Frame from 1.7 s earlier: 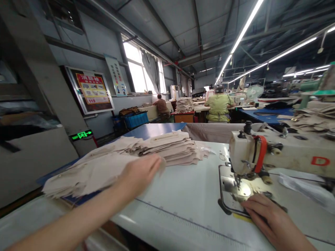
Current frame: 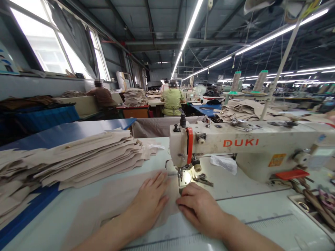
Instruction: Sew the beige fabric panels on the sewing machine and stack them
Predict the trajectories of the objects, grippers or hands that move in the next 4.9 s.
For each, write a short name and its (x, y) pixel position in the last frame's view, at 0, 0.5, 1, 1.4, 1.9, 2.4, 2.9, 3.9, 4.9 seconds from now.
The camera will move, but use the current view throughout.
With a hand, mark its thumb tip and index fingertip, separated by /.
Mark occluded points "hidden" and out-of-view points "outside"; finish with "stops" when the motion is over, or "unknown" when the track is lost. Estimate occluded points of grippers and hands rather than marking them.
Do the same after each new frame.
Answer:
beige fabric panel with zipper: (126, 209) (133, 195) (133, 195) (133, 195) (133, 195) (133, 195) (133, 195) (126, 207) (128, 202)
small white label: hidden hidden hidden hidden hidden (232, 164) (177, 198) (176, 184) (175, 182)
left hand: (167, 195)/(172, 180) (171, 195)/(175, 179) (171, 195)/(174, 180) (171, 194)/(174, 179) (171, 194)/(174, 179) (170, 190)/(174, 176) (168, 197)/(176, 198) (171, 186)/(176, 193) (170, 189)/(176, 193)
right hand: (180, 208)/(176, 210) (220, 168)/(216, 169) (221, 164)/(221, 164) (234, 170)/(230, 170) (238, 171)/(236, 176) (233, 168)/(230, 171) (172, 197)/(177, 192) (180, 211)/(175, 213) (179, 211)/(176, 213)

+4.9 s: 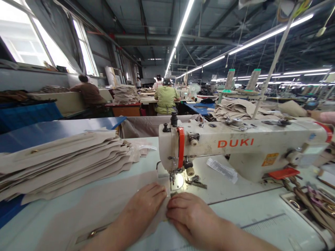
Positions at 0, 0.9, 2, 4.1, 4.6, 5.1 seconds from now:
beige fabric panel with zipper: (109, 216) (118, 212) (118, 205) hidden (57, 147) (57, 147)
small white label: (166, 187) (172, 187) (173, 181) hidden hidden hidden
left hand: (160, 196)/(167, 199) (165, 204)/(172, 193) (168, 194)/(174, 185) unknown
right hand: (170, 221)/(166, 224) (176, 197)/(173, 200) (177, 194)/(174, 192) unknown

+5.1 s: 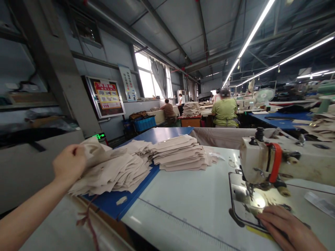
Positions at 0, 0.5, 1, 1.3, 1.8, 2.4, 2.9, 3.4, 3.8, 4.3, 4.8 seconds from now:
beige fabric panel with zipper: (95, 153) (171, 201) (194, 197) (205, 195) (212, 189) (220, 185) stops
small white label: hidden hidden hidden hidden hidden hidden hidden hidden outside (260, 225) (253, 211)
left hand: (82, 142)/(89, 143) (202, 185)/(198, 195) (213, 213)/(216, 194) (219, 219)/(229, 200) (240, 210)/(241, 193) (237, 208)/(236, 189) (237, 207)/(236, 189) (236, 206)/(237, 189) (234, 199)/(236, 185) (247, 216)/(261, 216) (246, 211)/(251, 212)
right hand: (263, 223)/(255, 218) (262, 213)/(256, 218) (261, 210)/(253, 211) (253, 225)/(246, 222) (254, 224)/(250, 225) outside outside unknown

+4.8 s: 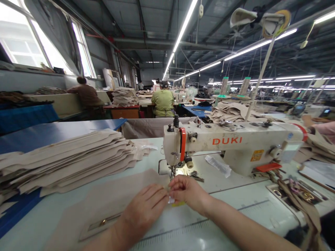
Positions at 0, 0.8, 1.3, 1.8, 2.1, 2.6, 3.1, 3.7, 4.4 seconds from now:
beige fabric panel with zipper: (111, 214) (115, 209) (117, 207) (117, 208) (116, 208) (116, 210) (118, 207) (125, 196) (124, 198)
small white label: (171, 198) (167, 185) (167, 184) (167, 184) (167, 185) (167, 183) (170, 181) hidden hidden
left hand: (164, 203)/(170, 200) (162, 188)/(167, 193) (162, 189)/(165, 193) (162, 190)/(166, 194) (162, 191)/(166, 195) (161, 194)/(168, 192) (165, 195)/(172, 188) (169, 186)/(176, 180) (169, 186)/(176, 179)
right hand: (165, 194)/(169, 188) (172, 201)/(169, 205) (173, 201)/(169, 204) (173, 202)/(168, 205) (173, 201)/(168, 205) (172, 199)/(171, 199) (174, 194)/(173, 194) (177, 187)/(176, 188) (177, 187)/(175, 187)

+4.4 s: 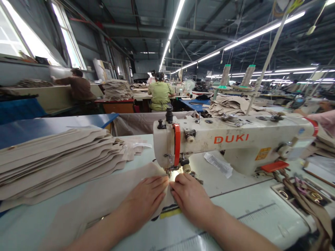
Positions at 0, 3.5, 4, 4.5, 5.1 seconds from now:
beige fabric panel with zipper: (110, 206) (29, 147) stops

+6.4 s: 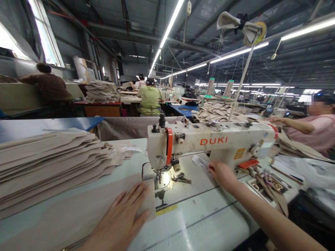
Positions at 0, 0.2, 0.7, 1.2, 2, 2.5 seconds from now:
beige fabric panel with zipper: (93, 218) (93, 218) (93, 218) (93, 218) (83, 225) (87, 217)
small white label: hidden (209, 165) (169, 203) (150, 198) (152, 188) (152, 189)
left hand: (147, 211)/(150, 189) (147, 211)/(150, 188) (143, 212)/(160, 195) (140, 204)/(149, 199) (148, 191)/(150, 199) (148, 197)/(152, 201)
right hand: (211, 168)/(209, 172) (212, 166)/(211, 171) (172, 198)/(170, 203) (148, 199)/(153, 193) (157, 216)/(151, 218) (159, 215)/(154, 221)

